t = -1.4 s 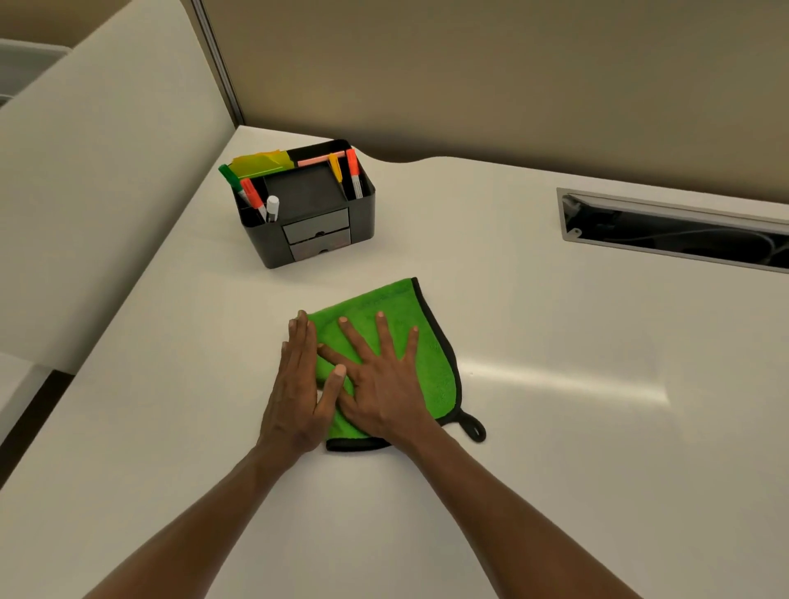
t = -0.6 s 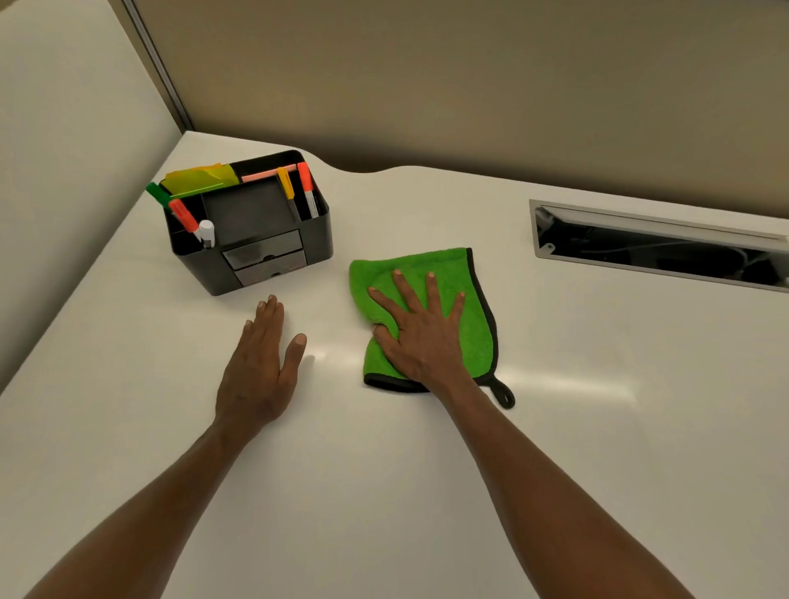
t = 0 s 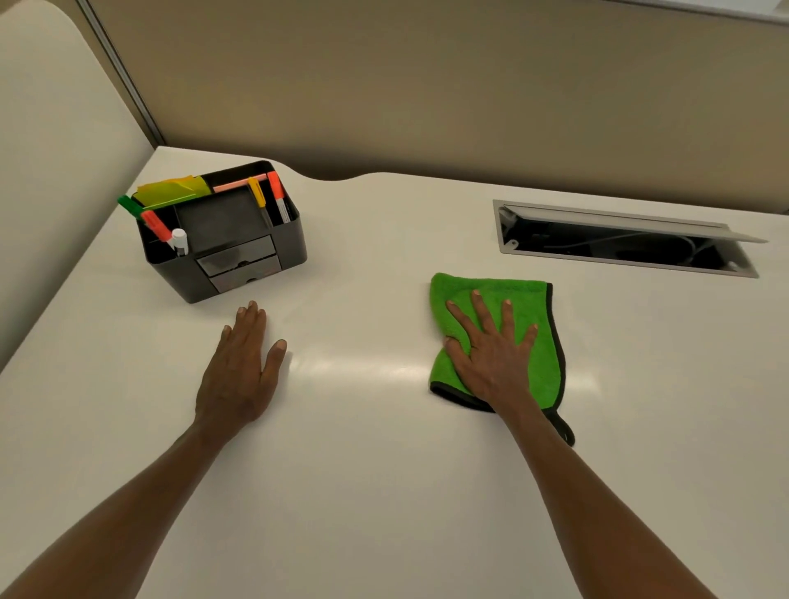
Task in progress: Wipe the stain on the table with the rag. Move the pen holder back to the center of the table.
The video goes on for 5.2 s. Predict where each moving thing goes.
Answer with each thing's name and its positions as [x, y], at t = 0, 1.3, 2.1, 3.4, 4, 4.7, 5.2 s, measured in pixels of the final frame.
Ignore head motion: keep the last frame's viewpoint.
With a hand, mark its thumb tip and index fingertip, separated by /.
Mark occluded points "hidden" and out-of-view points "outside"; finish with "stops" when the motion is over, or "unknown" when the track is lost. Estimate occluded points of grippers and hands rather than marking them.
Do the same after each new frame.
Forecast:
green rag with black trim: [497, 345] [448, 260] [379, 269] [423, 409] [461, 414] stops
left hand: [279, 344]/[256, 309] [282, 339]/[259, 306] [279, 337]/[259, 306] [301, 349]/[281, 308] [216, 323]/[222, 310] [150, 248]/[161, 282] [166, 257]/[182, 274]
right hand: [447, 337]/[453, 302] [398, 250]/[406, 226] [326, 267]/[330, 239] [361, 415]/[376, 359] [381, 358]/[405, 341] [296, 207]/[305, 242] [300, 222]/[305, 234]

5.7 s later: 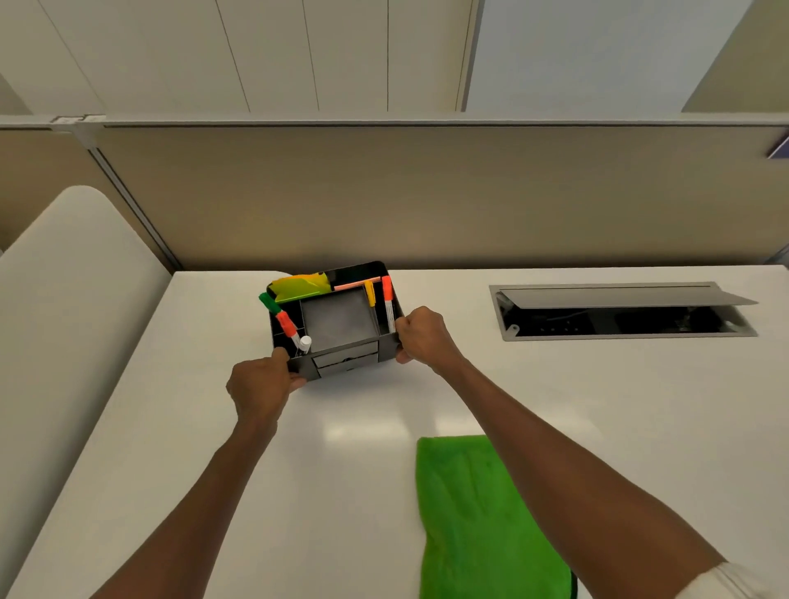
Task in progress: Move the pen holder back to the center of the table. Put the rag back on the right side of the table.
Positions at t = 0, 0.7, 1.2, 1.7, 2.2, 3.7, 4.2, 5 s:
green rag with black trim: [491, 525] [491, 525] [491, 525] [491, 525] [491, 525] [581, 506] [758, 437] outside
black pen holder with markers: [338, 322] [447, 310] [454, 308] stops
left hand: [283, 357]/[288, 369] [398, 325]/[406, 344] [412, 319]/[415, 334] [413, 313]/[419, 336] [426, 425]/[406, 411] [541, 511]/[538, 505] [740, 444]/[726, 433] outside
right hand: [401, 328]/[402, 343] [507, 319]/[506, 336] [519, 317]/[513, 330] [518, 303]/[512, 331] [536, 414]/[557, 434] [647, 509]/[657, 513] outside outside

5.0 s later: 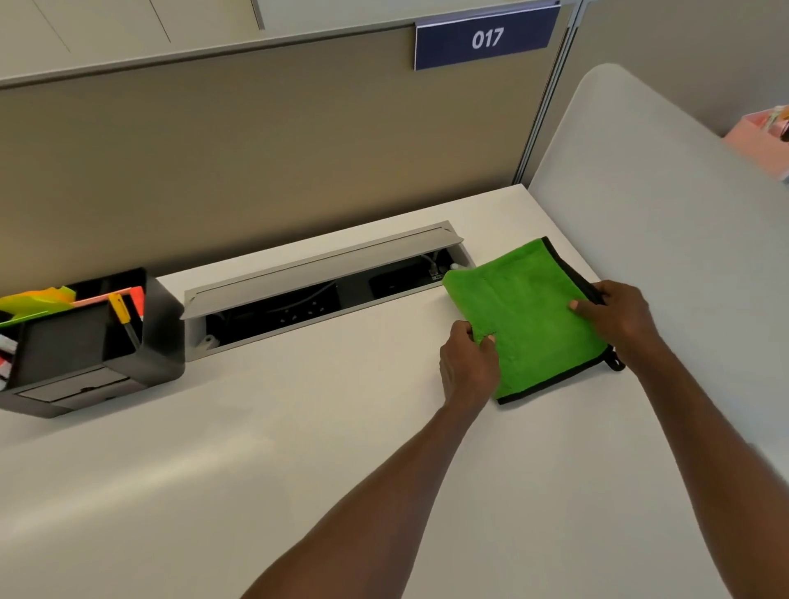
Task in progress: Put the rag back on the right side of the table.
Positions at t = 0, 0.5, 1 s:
green rag with black trim: [530, 319] [548, 320] [545, 320]
left hand: [487, 336]/[480, 336] [501, 339]/[487, 304] [497, 327]/[486, 292]
right hand: [571, 306]/[576, 298] [591, 310]/[603, 295] [510, 338]/[540, 299]

